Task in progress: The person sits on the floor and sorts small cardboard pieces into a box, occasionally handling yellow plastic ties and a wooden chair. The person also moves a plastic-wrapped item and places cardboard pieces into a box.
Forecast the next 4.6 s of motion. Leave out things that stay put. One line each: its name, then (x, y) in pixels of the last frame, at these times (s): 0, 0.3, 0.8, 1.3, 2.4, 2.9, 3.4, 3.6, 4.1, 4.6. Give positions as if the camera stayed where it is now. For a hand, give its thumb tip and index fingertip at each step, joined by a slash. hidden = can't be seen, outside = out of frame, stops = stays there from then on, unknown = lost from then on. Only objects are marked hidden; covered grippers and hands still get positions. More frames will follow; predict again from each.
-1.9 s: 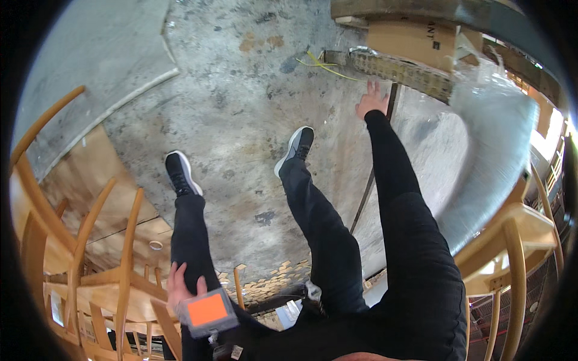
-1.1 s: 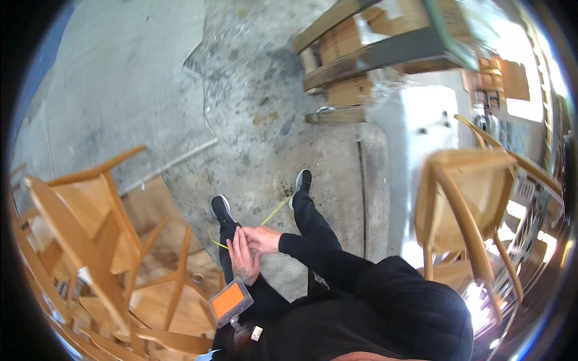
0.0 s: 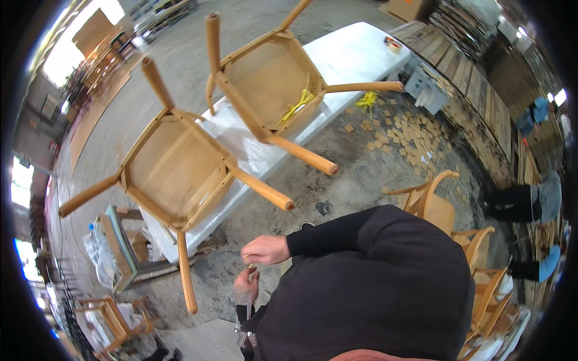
single yellow plastic tie: (251, 268) (319, 233) (375, 188) (408, 172) hidden hidden hidden hidden hidden hidden
small bundle of yellow plastic ties: (296, 106) (296, 106) (306, 98) (301, 102) (464, 116) (458, 112) (453, 100) (450, 98) (435, 81) (412, 95)
left hand: (254, 272)/(253, 271) (256, 200)/(262, 197) (304, 104)/(298, 104) (300, 106)/(295, 108) (461, 122)/(459, 120) (445, 101)/(442, 103) (455, 95)/(455, 98) (452, 93)/(451, 95) (438, 85)/(431, 84) (410, 94)/(409, 95)
right hand: (250, 263)/(252, 260) (342, 197)/(341, 198) (396, 147)/(394, 151) (418, 159)/(416, 164) (469, 115)/(464, 113) (464, 108)/(463, 110) (453, 98)/(449, 97) (446, 97)/(442, 96) (434, 82)/(433, 82) (416, 95)/(411, 97)

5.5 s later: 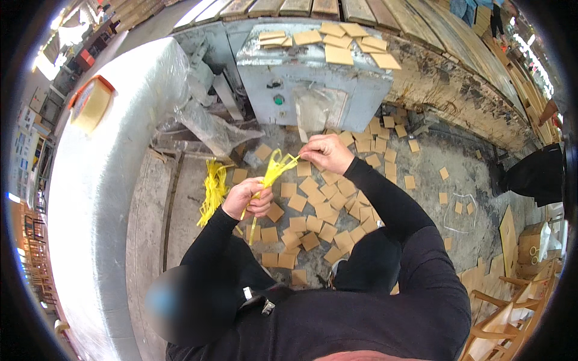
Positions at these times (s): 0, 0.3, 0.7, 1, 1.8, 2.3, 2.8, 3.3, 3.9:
small bundle of yellow plastic ties: (274, 171) (290, 163) (295, 165) (279, 159) (283, 167) (282, 167) (286, 167) (284, 168) (280, 169)
left hand: (262, 183)/(260, 196) (279, 171)/(279, 163) (285, 176)/(286, 173) (278, 167)/(280, 166) (280, 174)/(280, 177) (279, 177)/(280, 180) (280, 178)/(282, 180) (279, 179)/(280, 181) (276, 176)/(278, 179)
right hand: (304, 156)/(303, 153) (300, 201)/(301, 198) (303, 180)/(303, 178) (296, 177)/(295, 174) (290, 172)/(289, 168) (284, 180)/(281, 175) (282, 179)/(281, 177) (284, 178)/(284, 175) (294, 168)/(291, 172)

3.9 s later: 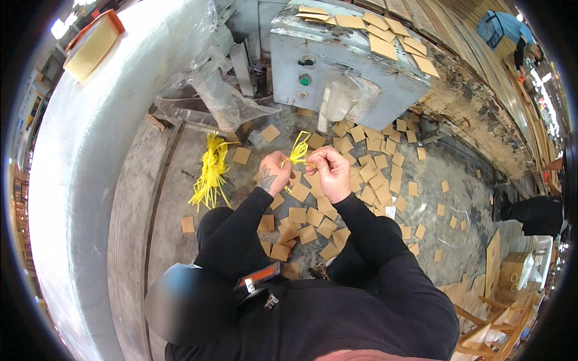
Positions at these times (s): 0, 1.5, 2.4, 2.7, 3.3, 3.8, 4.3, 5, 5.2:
small cardboard square: (188, 224) (223, 248) hidden hidden hidden hidden hidden hidden hidden
left hand: (288, 161)/(289, 165) (213, 246)/(194, 254) (210, 137)/(204, 139) (215, 92)/(192, 82) (208, 67)/(191, 66) (200, 71)/(183, 68) (205, 73)/(182, 66) (211, 71)/(190, 59) (210, 72)/(189, 60)
right hand: (314, 157)/(310, 160) (311, 216)/(305, 204) (315, 216)/(310, 208) (260, 191)/(260, 183) (247, 175)/(239, 166) (242, 132)/(240, 129) (233, 123)/(227, 116) (231, 131)/(229, 127) (234, 131)/(233, 127)

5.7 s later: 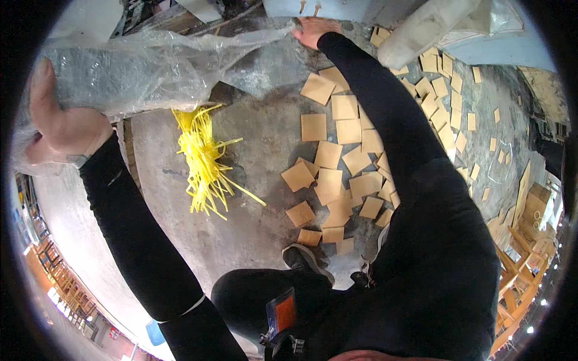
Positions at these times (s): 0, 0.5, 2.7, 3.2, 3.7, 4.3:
white paper sheet: hidden hidden hidden (465, 239) (449, 224) (440, 183)
small cardboard square: hidden hidden hidden (466, 219) (466, 219) (470, 202)
left hand: (52, 64)/(48, 74) (52, 70)/(58, 56) unknown
right hand: (293, 38)/(300, 22) (324, 163)/(308, 136) (359, 256)/(347, 261) (397, 176)/(394, 162) (424, 195)/(427, 198) (460, 183)/(460, 190)

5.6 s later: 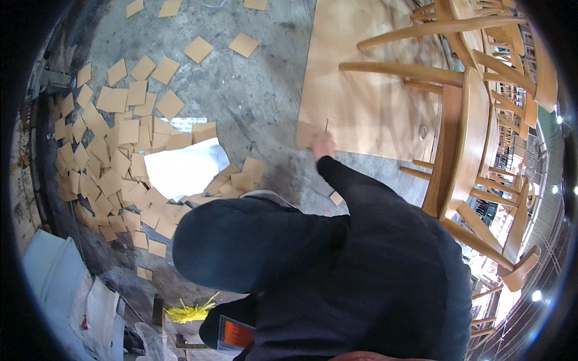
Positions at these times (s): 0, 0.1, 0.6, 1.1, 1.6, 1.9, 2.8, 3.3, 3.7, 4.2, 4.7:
white paper sheet: (186, 169) (186, 169) (186, 169) (186, 169) (186, 169) (186, 169) (186, 169) (186, 169) (186, 169) (138, 156) (126, 176)
shallow cardboard box: hidden hidden hidden hidden hidden hidden hidden hidden hidden outside (128, 81)
small cardboard square: (309, 135) (262, 125) (197, 122) hidden hidden hidden hidden hidden hidden hidden hidden
left hand: (149, 350)/(149, 353) (150, 354)/(150, 357) outside outside outside outside outside (163, 318)/(167, 326) (124, 183)/(113, 188) (122, 173)/(120, 173) (107, 158)/(99, 163)
right hand: (318, 135)/(324, 135) (295, 140)/(300, 134) (325, 183)/(342, 184) (213, 156)/(235, 142) (158, 172)/(168, 158) (158, 221)/(174, 205) unknown

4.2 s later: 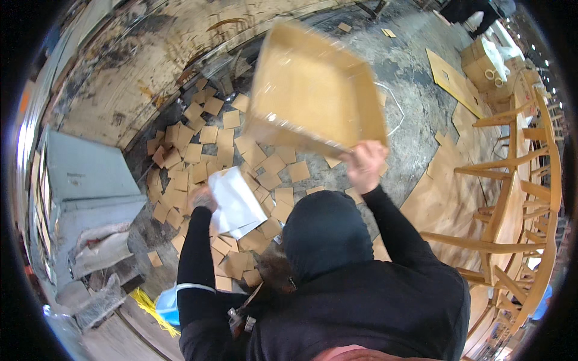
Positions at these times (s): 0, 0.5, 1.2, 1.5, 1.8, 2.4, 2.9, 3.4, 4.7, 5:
white paper sheet: (235, 202) (222, 211) hidden hidden hidden hidden hidden hidden hidden hidden
shallow cardboard box: (316, 92) (267, 146) (229, 188) (231, 186) (234, 181) (246, 178) (246, 178) (246, 178) (234, 191) (211, 227)
whitish plastic strap: (390, 108) (390, 108) (390, 108) (390, 108) (390, 108) (347, 87) (238, 208) (244, 194) (193, 232) (136, 283)
small cardboard square: (303, 90) (303, 90) (297, 89) (302, 83) (276, 164) (276, 164) (276, 164) hidden hidden hidden
small cardboard square: (331, 124) (331, 124) (296, 94) (300, 85) (301, 98) (310, 164) (310, 164) hidden hidden hidden
left hand: (213, 198)/(211, 195) (215, 181)/(204, 174) (175, 226)/(173, 219) (182, 227)/(179, 220) (181, 217)/(180, 210) (190, 198)/(183, 194) (214, 175)/(212, 175) (214, 194)/(212, 195) (210, 204)/(211, 212) (160, 242)/(168, 244)
right hand: (343, 154)/(352, 156) (317, 134)/(316, 134) (292, 94)/(300, 91) (285, 89)/(299, 80) (287, 111)/(292, 103) (320, 106)/(319, 98) (259, 237)/(258, 236) (328, 156)/(337, 138) (243, 172)/(227, 145) (166, 247)/(151, 235)

